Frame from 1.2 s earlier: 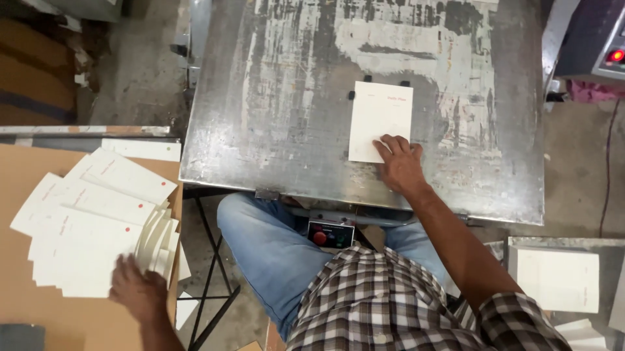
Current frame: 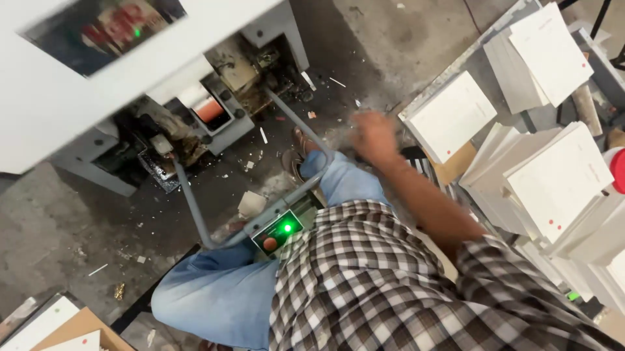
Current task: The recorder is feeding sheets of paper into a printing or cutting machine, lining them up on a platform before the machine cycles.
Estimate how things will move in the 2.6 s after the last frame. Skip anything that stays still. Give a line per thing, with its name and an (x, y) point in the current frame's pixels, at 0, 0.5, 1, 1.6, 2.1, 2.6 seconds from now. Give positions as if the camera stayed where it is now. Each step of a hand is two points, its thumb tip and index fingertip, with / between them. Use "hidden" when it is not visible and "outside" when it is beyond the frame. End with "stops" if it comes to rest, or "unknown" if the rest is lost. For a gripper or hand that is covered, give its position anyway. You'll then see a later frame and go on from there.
white printed paper sheet: hidden hidden hidden (217, 123) (215, 133) outside
white printed paper sheet: (452, 115) (455, 111) (451, 111) (470, 112) (373, 29) (227, 134)
right hand: (349, 139)/(353, 118) (426, 144)/(438, 119) (430, 143)/(435, 121) (456, 138)/(451, 129) (395, 89)/(386, 76) (270, 159)/(245, 147)

